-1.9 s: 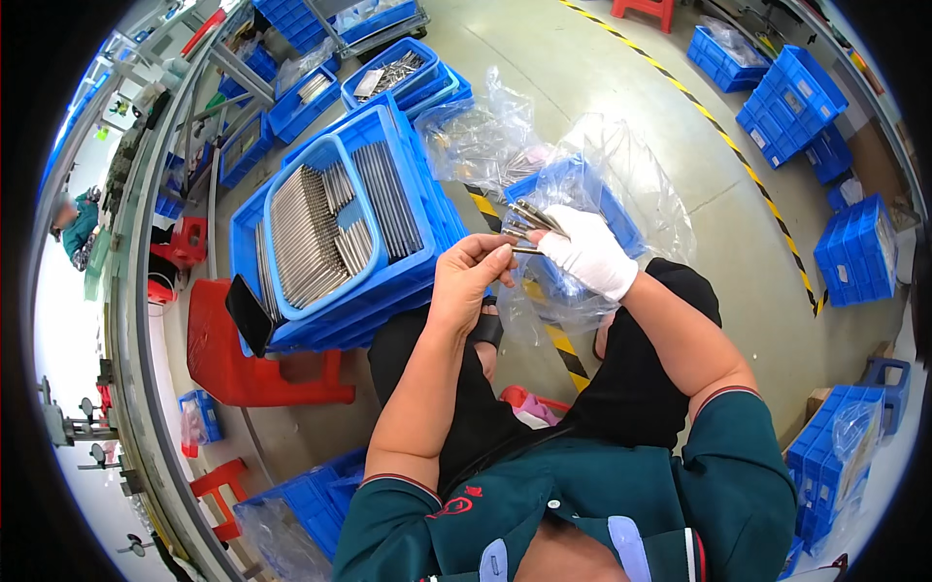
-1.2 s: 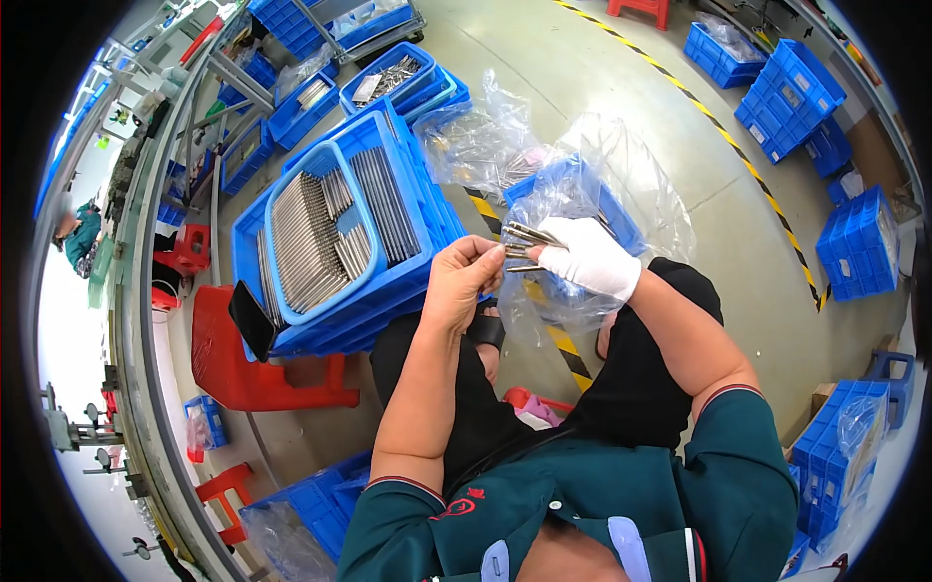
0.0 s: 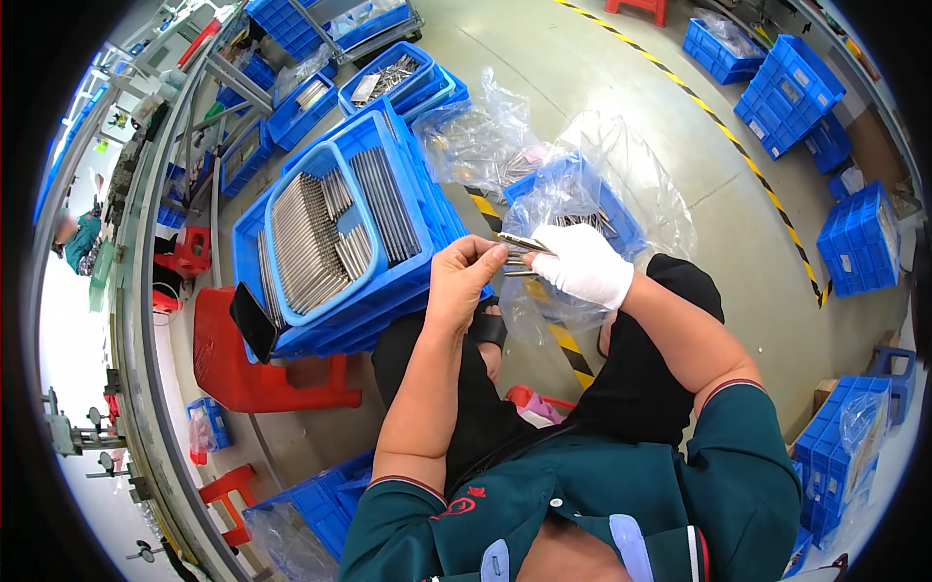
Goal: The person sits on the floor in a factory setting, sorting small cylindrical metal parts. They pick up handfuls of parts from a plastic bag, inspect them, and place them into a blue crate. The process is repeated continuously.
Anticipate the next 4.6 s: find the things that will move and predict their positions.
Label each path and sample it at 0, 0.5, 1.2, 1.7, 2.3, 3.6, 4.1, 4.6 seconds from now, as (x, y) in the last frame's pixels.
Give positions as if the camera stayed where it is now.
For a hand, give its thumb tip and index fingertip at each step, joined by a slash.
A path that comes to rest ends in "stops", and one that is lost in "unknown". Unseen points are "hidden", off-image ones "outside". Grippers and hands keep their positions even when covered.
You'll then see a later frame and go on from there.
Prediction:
bunch of short metal rods: (526, 253) (526, 248) (527, 249) (530, 263) (531, 267) (530, 262) (539, 260) (532, 271)
right hand: (529, 260)/(544, 258) (531, 256)/(547, 256) (531, 258)/(544, 257) (531, 274)/(542, 279) (531, 276)/(541, 280) (531, 267)/(538, 279) (540, 266)/(550, 278) (531, 273)/(551, 289)

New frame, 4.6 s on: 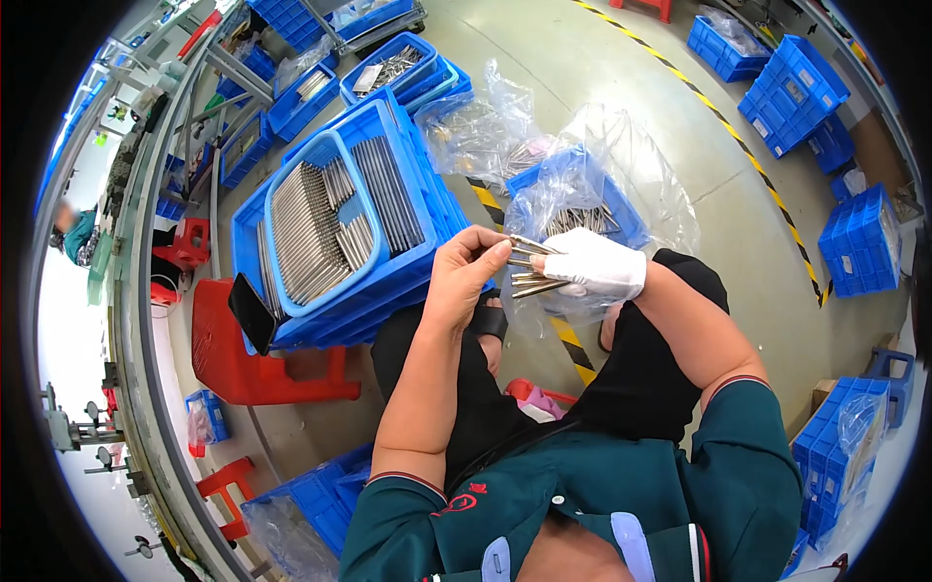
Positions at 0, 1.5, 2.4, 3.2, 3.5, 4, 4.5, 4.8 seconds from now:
bunch of short metal rods: (536, 263) (527, 256) (528, 260) (528, 275) (533, 269) (527, 274) (351, 212) (331, 166)
left hand: (507, 246)/(507, 243) (495, 235)/(503, 234) (507, 242)/(509, 240) (507, 252)/(510, 247) (490, 235)/(491, 235) (507, 221)/(521, 230) (528, 223)/(539, 239) (524, 222)/(534, 235)
right hand: (535, 265)/(555, 282) (527, 261)/(539, 265) (527, 261)/(540, 273) (526, 276)/(545, 285) (532, 272)/(547, 275) (516, 307)/(517, 287) (365, 232)/(401, 227) (339, 176)/(342, 178)

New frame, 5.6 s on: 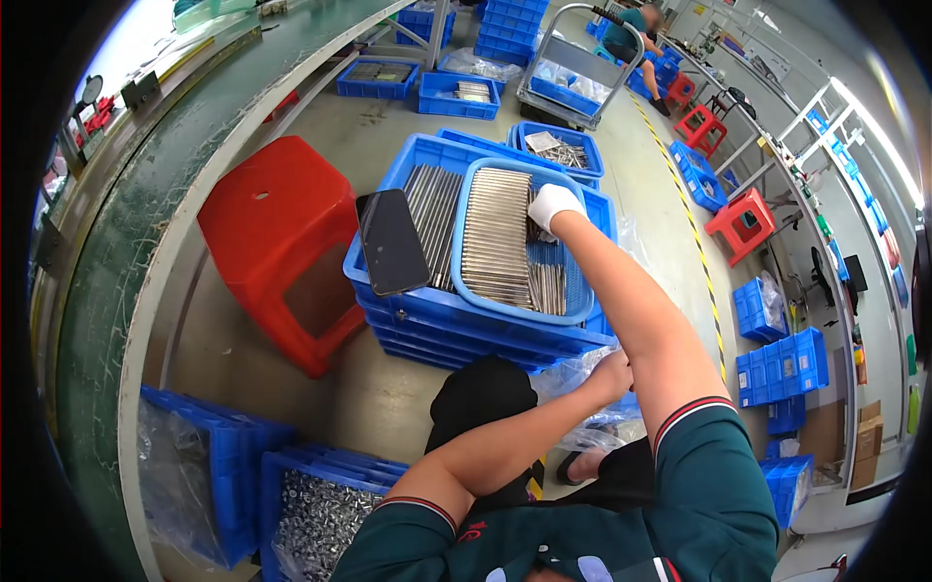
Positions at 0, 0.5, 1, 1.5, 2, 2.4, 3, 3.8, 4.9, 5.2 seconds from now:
right hand: (537, 206)/(542, 212) (546, 196)/(543, 194) (567, 196)/(565, 189) (660, 342)/(656, 340) (613, 396)/(612, 399) (605, 394)/(604, 398) (591, 396)/(592, 402) (596, 387)/(594, 391) (605, 417)/(604, 416) (603, 416)/(602, 415)

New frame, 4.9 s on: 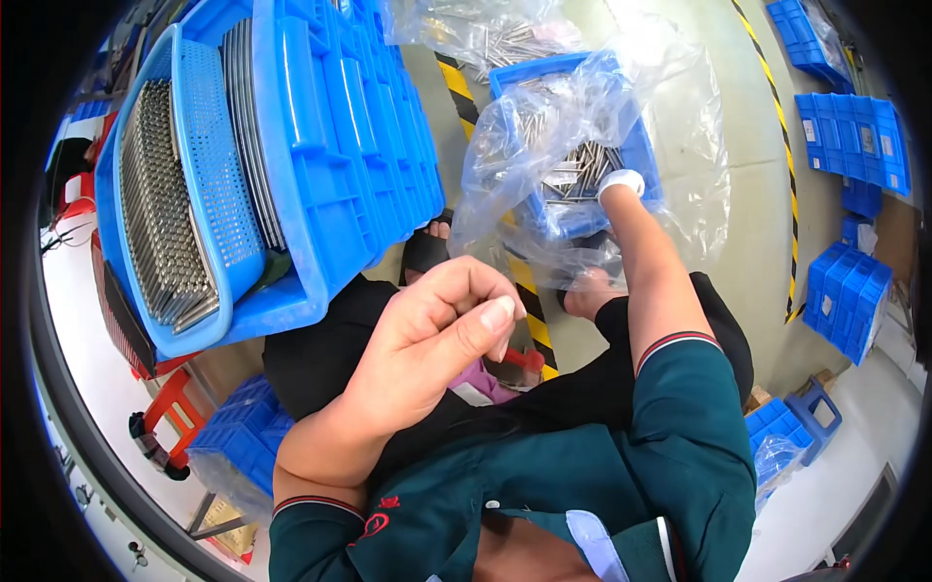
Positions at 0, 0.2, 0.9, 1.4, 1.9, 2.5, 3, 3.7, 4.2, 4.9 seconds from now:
bunch of short metal rods: hidden hidden (607, 179) (570, 249) (546, 248) (549, 252) (537, 260) (533, 272) (524, 274) (533, 294)
left hand: (508, 305)/(518, 309) (508, 303)/(518, 307) (465, 249)/(485, 263) (463, 252)/(487, 263) (469, 249)/(480, 256) (473, 264)/(489, 248) (475, 260)/(483, 243) (471, 264)/(488, 254) (463, 259)/(473, 255) (467, 261)/(481, 257)
right hand: (614, 201)/(613, 197) (611, 201)/(611, 197) (615, 198)/(624, 211) (578, 294)/(587, 271) (560, 284)/(574, 265) (557, 288)/(579, 267) (552, 292)/(569, 265) (547, 305)/(567, 281) (541, 305)/(563, 284) (544, 329)/(554, 315)

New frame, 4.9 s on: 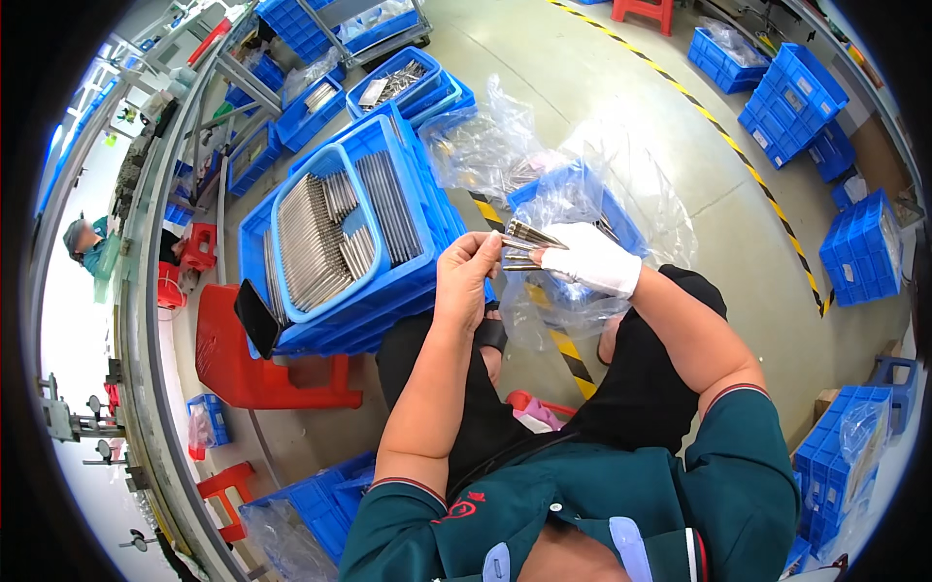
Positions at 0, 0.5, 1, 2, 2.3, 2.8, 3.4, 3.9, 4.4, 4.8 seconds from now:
bunch of short metal rods: (527, 246) (529, 248) (526, 251) (529, 250) (541, 243) (532, 257) (532, 259) (529, 267) (529, 271) (528, 278)
left hand: (494, 234)/(502, 240) (501, 244)/(506, 242) (490, 246)/(505, 238) (502, 249)/(508, 245) (486, 239)/(492, 235) (507, 249)/(509, 246) (511, 258)/(511, 255) (503, 250)/(505, 246) (493, 247)/(496, 246) (502, 257)/(505, 252)
right hand: (535, 257)/(546, 265) (535, 259)/(540, 269) (534, 262)/(542, 271) (536, 262)/(543, 271) (545, 251)/(555, 267) (532, 263)/(549, 279) (532, 267)/(547, 270) (528, 273)/(549, 284) (528, 277)/(553, 288) (527, 283)/(552, 294)

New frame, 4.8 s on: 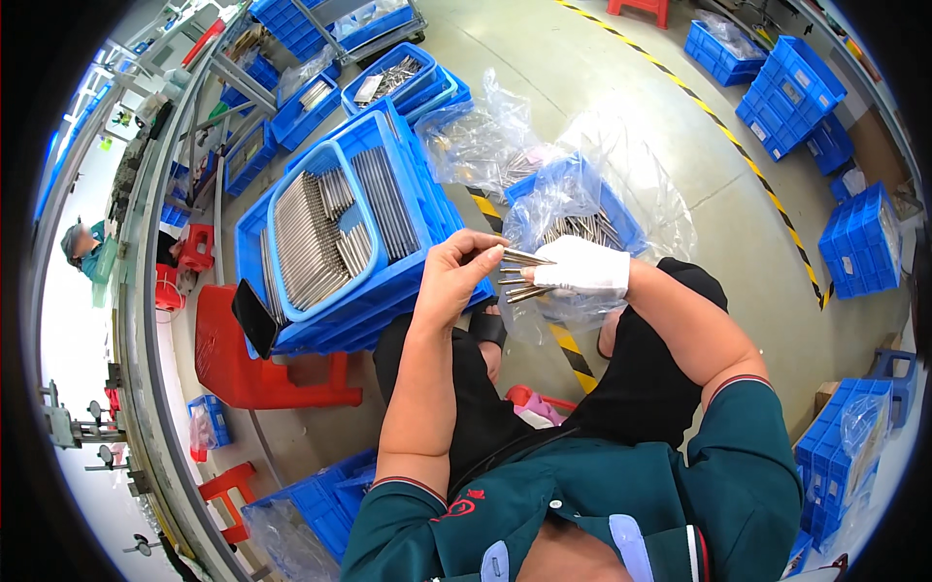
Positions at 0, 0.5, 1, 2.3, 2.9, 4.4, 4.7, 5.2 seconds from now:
bunch of short metal rods: (526, 272) (523, 266) (526, 266) (546, 223) (534, 242) (524, 238) stops
left hand: (500, 252)/(502, 246) (500, 239)/(503, 238) (504, 236)/(502, 243) (503, 217)/(523, 206) (518, 221)/(535, 225) (482, 211)/(498, 224) stops
right hand: (525, 278)/(550, 288) (524, 273)/(547, 285) (526, 273)/(548, 281) (525, 209)/(525, 212) (526, 185)/(518, 194) (532, 247)/(530, 259) stops

